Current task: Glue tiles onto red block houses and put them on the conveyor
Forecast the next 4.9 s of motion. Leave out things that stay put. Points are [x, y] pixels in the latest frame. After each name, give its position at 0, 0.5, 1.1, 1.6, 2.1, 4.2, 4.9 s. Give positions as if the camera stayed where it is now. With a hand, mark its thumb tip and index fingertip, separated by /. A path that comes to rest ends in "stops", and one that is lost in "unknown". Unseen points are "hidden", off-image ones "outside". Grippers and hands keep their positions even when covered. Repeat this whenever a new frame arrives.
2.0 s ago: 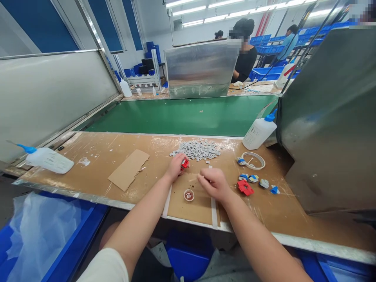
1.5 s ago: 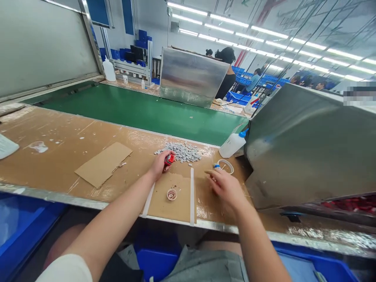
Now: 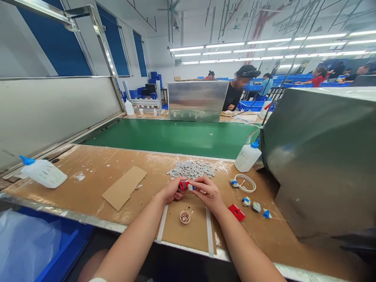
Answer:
red block house: [183, 186] [189, 189] [191, 179] [194, 222] [191, 238] [161, 264] [163, 244]
blue, yellow and grey roof piece: [192, 187] [192, 189] [193, 174] [199, 215] [200, 232] [180, 257] [182, 238]
left hand: [189, 178]/[182, 186] [190, 180]/[185, 189] [192, 182]/[192, 174] [209, 252]/[182, 222] outside/[182, 241] outside/[176, 261] [166, 236]/[182, 249]
right hand: [193, 190]/[188, 183] [192, 191]/[188, 185] [192, 184]/[192, 171] [197, 241]/[207, 227] [203, 272]/[214, 252] outside outside/[206, 281]

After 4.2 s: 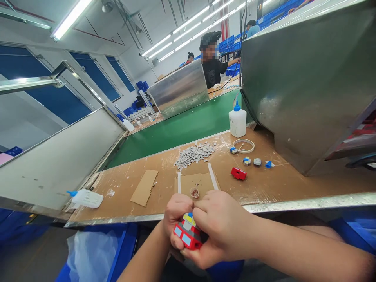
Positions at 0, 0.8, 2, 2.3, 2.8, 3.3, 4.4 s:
red block house: [188, 233] [185, 220] [185, 159] [206, 154] [202, 130] [205, 120] [205, 120]
red block house: [239, 174] [239, 174] [239, 174] [239, 174] hidden hidden [191, 165]
blue, yellow and grey roof piece: [189, 219] [191, 207] [190, 157] [204, 148] [200, 127] [204, 117] [204, 117]
left hand: [173, 252]/[184, 221] [163, 203]/[186, 211] [157, 157]/[176, 165] [187, 157]/[186, 151] [186, 154]/[183, 154] [189, 155]/[188, 159] [193, 167]/[195, 160]
right hand: [183, 243]/[200, 230] [185, 242]/[196, 221] [177, 154]/[181, 156] [179, 143]/[182, 151] [184, 134]/[189, 133] [184, 126]/[188, 124] [197, 169]/[196, 165]

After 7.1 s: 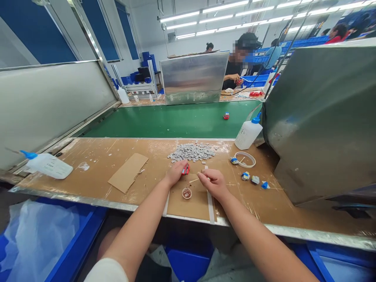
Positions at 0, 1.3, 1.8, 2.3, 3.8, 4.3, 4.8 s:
red block house: [186, 168] [185, 166] [186, 169] [186, 169] [186, 168] [186, 169] [181, 161]
thin wooden glue stick: [194, 181] [191, 190] stops
right hand: [198, 173]/[208, 184] [193, 164]/[193, 162] [189, 168]/[189, 168] [189, 168]/[187, 170] [187, 169]/[187, 173] [186, 171]/[187, 173] [188, 189]/[202, 191]

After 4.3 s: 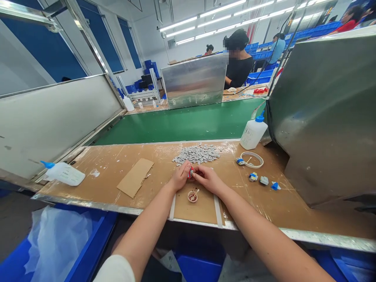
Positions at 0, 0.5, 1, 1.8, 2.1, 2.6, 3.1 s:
red block house: [191, 172] [185, 165] [185, 168] [192, 173] stops
thin wooden glue stick: [196, 193] [195, 194] [192, 194] [201, 169] stops
left hand: [190, 165]/[192, 170] [182, 158]/[187, 160] [196, 174]/[189, 165] [200, 181]/[199, 172] stops
right hand: [191, 175]/[192, 176] [194, 192]/[208, 194] [191, 193]/[200, 197] [201, 168]/[212, 177] [200, 170]/[209, 178] [202, 168]/[211, 177] [203, 169]/[212, 177]

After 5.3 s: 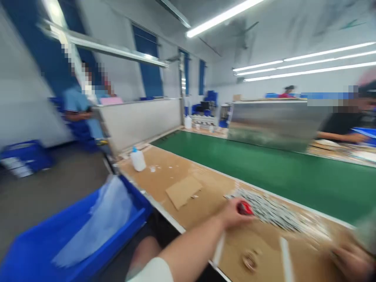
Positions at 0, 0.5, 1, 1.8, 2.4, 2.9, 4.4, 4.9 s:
red block house: [245, 208] [243, 207] [241, 206] [247, 213] [246, 211] [245, 210] [258, 224] [249, 213]
blue, yellow and grey roof piece: hidden hidden [268, 219] [259, 216] [278, 214] [268, 214] hidden hidden

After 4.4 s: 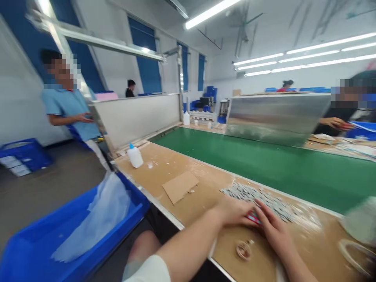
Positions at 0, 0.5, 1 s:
red block house: [254, 218] [245, 207] [257, 219]
left hand: [261, 227]/[253, 209] [257, 216]/[246, 213] [258, 210]/[249, 217]

